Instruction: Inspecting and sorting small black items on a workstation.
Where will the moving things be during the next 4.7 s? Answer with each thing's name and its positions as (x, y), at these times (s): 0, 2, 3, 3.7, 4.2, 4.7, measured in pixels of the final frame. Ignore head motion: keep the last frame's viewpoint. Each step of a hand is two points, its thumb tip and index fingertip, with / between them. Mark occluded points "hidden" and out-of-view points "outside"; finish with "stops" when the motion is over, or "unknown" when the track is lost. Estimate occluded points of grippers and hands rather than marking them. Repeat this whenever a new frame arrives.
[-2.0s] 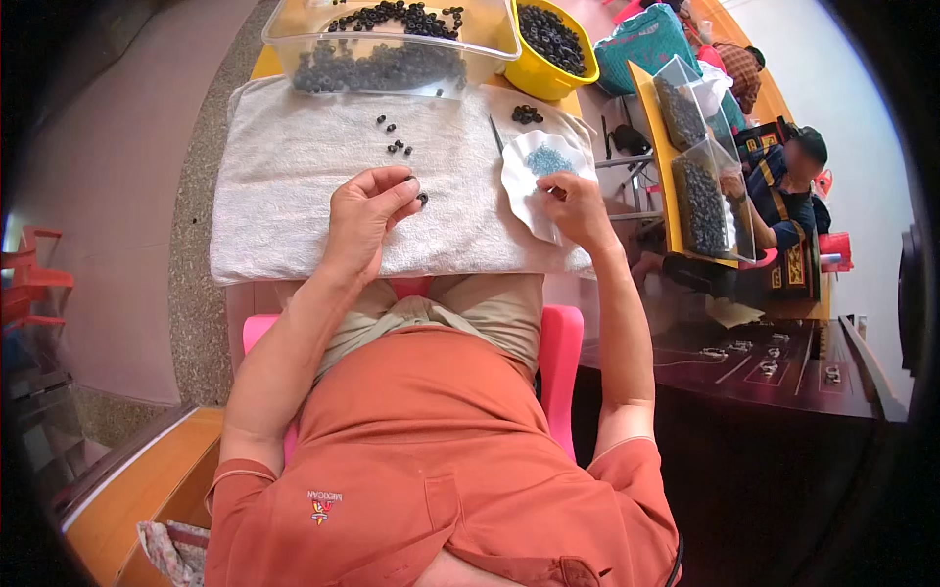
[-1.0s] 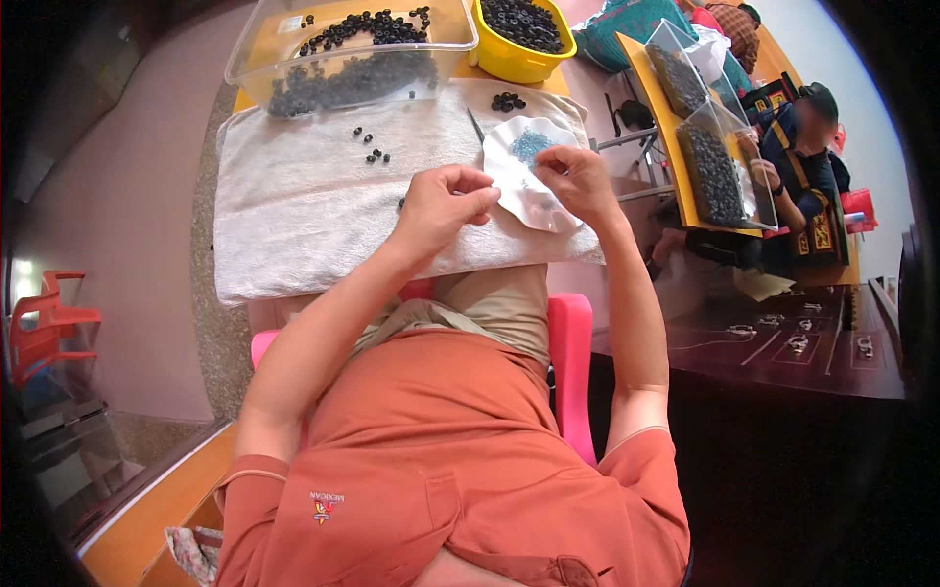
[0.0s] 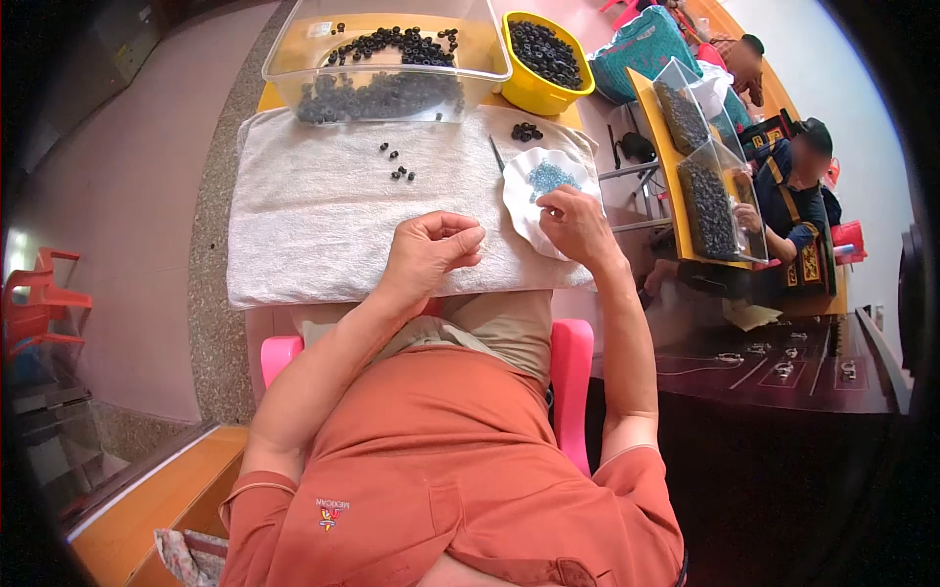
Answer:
small black plastic insert: (401, 170) (401, 170) hidden (413, 163) (430, 165) (435, 169)
left hand: (477, 231)/(476, 229) (415, 195)/(416, 190) (374, 174)/(371, 167) (375, 175)/(371, 170) (383, 178)/(381, 175) (401, 186)/(400, 182)
right hand: (548, 213)/(541, 205) (449, 196)/(447, 191) (415, 176)/(409, 171) (421, 170)/(417, 159) (438, 164)/(430, 157) (445, 164)/(433, 158)

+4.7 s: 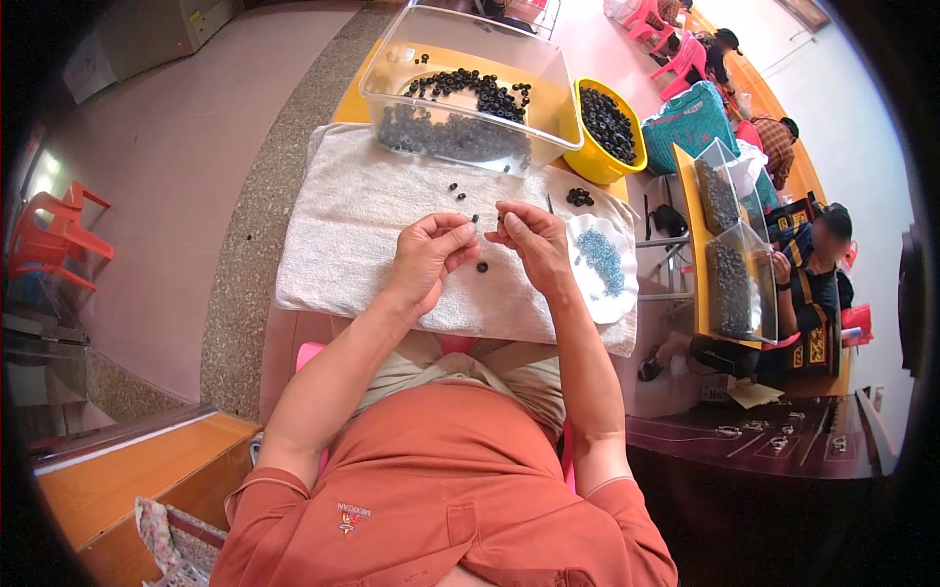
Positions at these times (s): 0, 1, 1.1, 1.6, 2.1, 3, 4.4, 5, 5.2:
round black cap: hidden (482, 230) (483, 230) (483, 232) (485, 234) (480, 237) (519, 248) hidden hidden
left hand: (466, 228)/(466, 224) (474, 233)/(474, 228) (474, 233)/(473, 228) (476, 238)/(476, 232) (476, 238)/(472, 230) (470, 237)/(467, 230) (479, 241)/(481, 239) (470, 229)/(471, 228) (466, 226)/(467, 223)
right hand: (508, 216)/(497, 207) (490, 231)/(487, 224) (489, 231)/(487, 224) (489, 235)/(486, 230) (480, 253)/(486, 229) (473, 249)/(481, 225) (515, 257)/(524, 239) (621, 171)/(627, 160) (608, 197)/(610, 191)

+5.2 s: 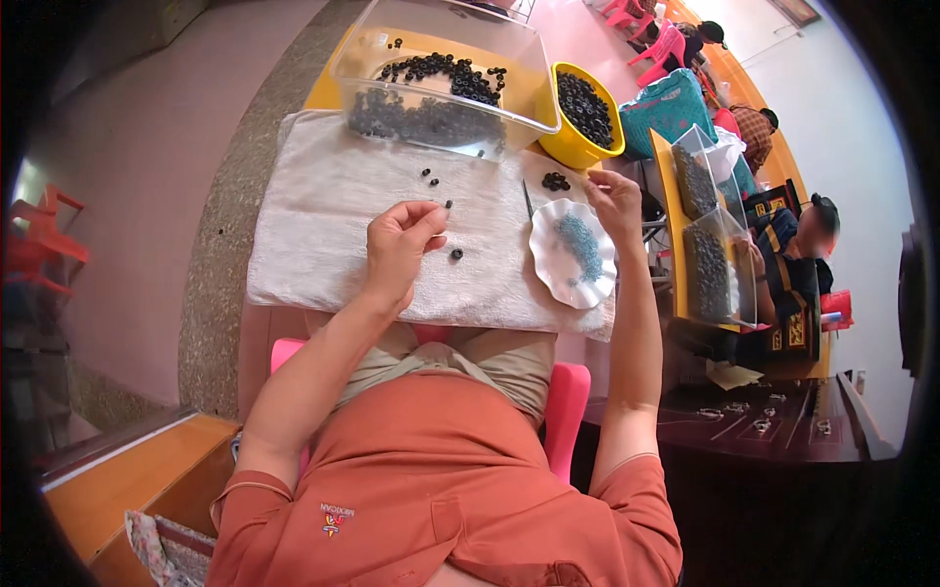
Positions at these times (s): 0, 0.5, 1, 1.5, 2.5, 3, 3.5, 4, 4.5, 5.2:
left hand: (440, 213)/(441, 210) (433, 208)/(431, 203) (435, 208)/(433, 206) (461, 233)/(460, 226) (503, 274)/(503, 268) (496, 265)/(495, 267) (545, 262)/(540, 255) (547, 263)/(546, 260) (438, 242)/(435, 230) (460, 268)/(456, 255)
right hand: (585, 182)/(588, 176) (567, 225)/(567, 215) (560, 247)/(558, 243) (564, 245)/(559, 239) (512, 270)/(502, 272) (526, 269)/(526, 264) (586, 282)/(588, 273) (576, 283)/(578, 273) (554, 284)/(557, 273) (526, 295)/(527, 285)

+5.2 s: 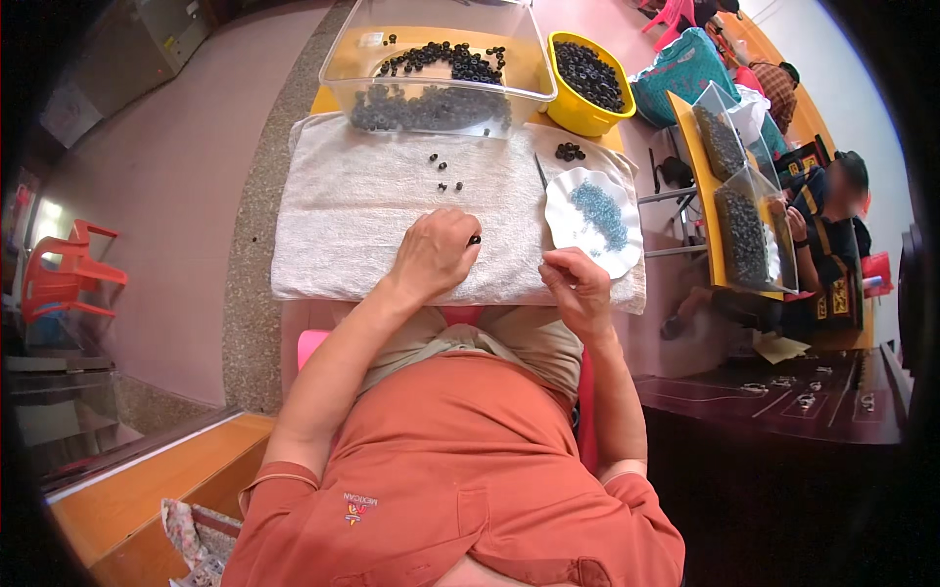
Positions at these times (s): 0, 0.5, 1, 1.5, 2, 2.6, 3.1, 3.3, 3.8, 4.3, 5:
round black cap: (474, 239) (482, 237) (493, 241) (490, 242) (499, 254) (490, 240) (482, 231) (479, 228) (464, 214) stops
small black plastic insert: (458, 186) (458, 186) (458, 186) (458, 186) (458, 186) (458, 186) (458, 186) (458, 186) (458, 186) (469, 189) (484, 194)
left hand: (476, 247)/(470, 235) (486, 247)/(485, 236) (490, 248)/(492, 236) (490, 248)/(487, 241) (495, 254)/(493, 245) (489, 246)/(485, 242) (477, 230)/(474, 224) (477, 229)/(475, 222) (460, 214)/(459, 207) stops
right hand: (545, 268)/(546, 258) (526, 267)/(526, 256) (518, 261)/(513, 239) (512, 260)/(504, 243) (506, 259)/(503, 252) (497, 258)/(493, 240) (494, 245)/(491, 224) (503, 236)/(500, 218) (477, 195)/(473, 180) (478, 190)/(476, 182) (495, 193)/(485, 191)

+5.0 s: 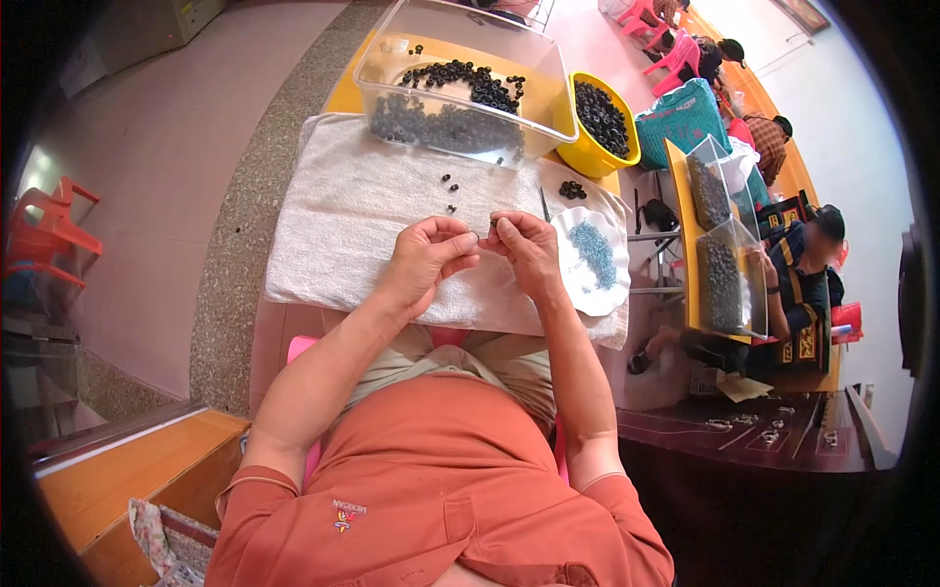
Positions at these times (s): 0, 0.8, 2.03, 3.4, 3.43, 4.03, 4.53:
small black plastic insert: (493, 222) (486, 243) (482, 239) hidden hidden hidden hidden
right hand: (502, 221)/(492, 218) (495, 241)/(487, 242) (472, 260)/(479, 229) (481, 257)/(485, 237) (481, 257)/(485, 237) (481, 252)/(484, 236) (476, 251)/(483, 229)

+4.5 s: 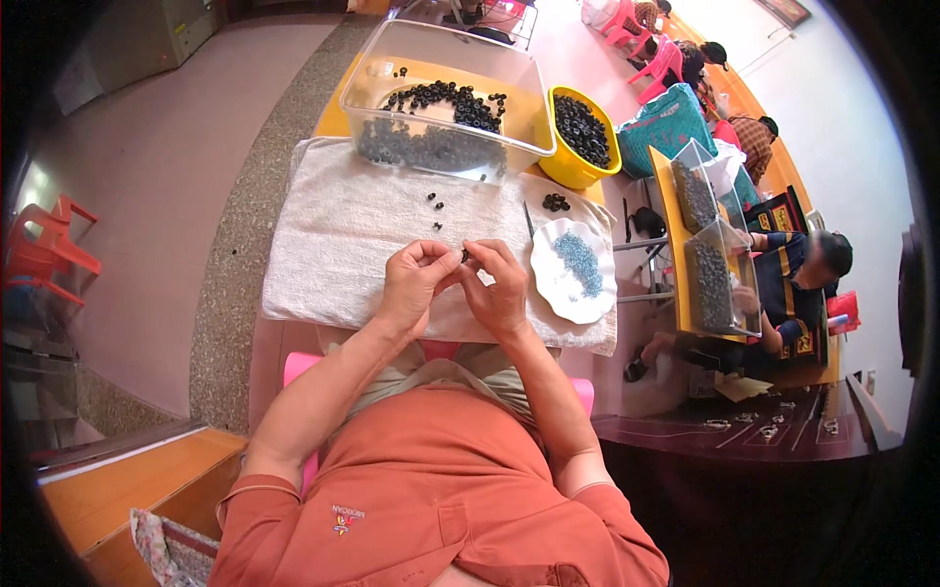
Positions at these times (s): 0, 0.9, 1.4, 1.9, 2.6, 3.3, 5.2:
round black cap: (464, 255) (467, 264) hidden hidden (479, 273) (481, 272) (491, 291)
left hand: (453, 254)/(448, 254) (460, 260)/(452, 253) (465, 263)/(461, 262) (464, 261)/(466, 260) (472, 270)/(475, 269) (472, 270)/(477, 267) (482, 288)/(482, 286)
right hand: (462, 265)/(468, 244) (463, 271)/(468, 249) (470, 274)/(475, 258) (469, 272)/(474, 258) (486, 276)/(477, 266) (487, 275)/(480, 269) (495, 293)/(493, 288)

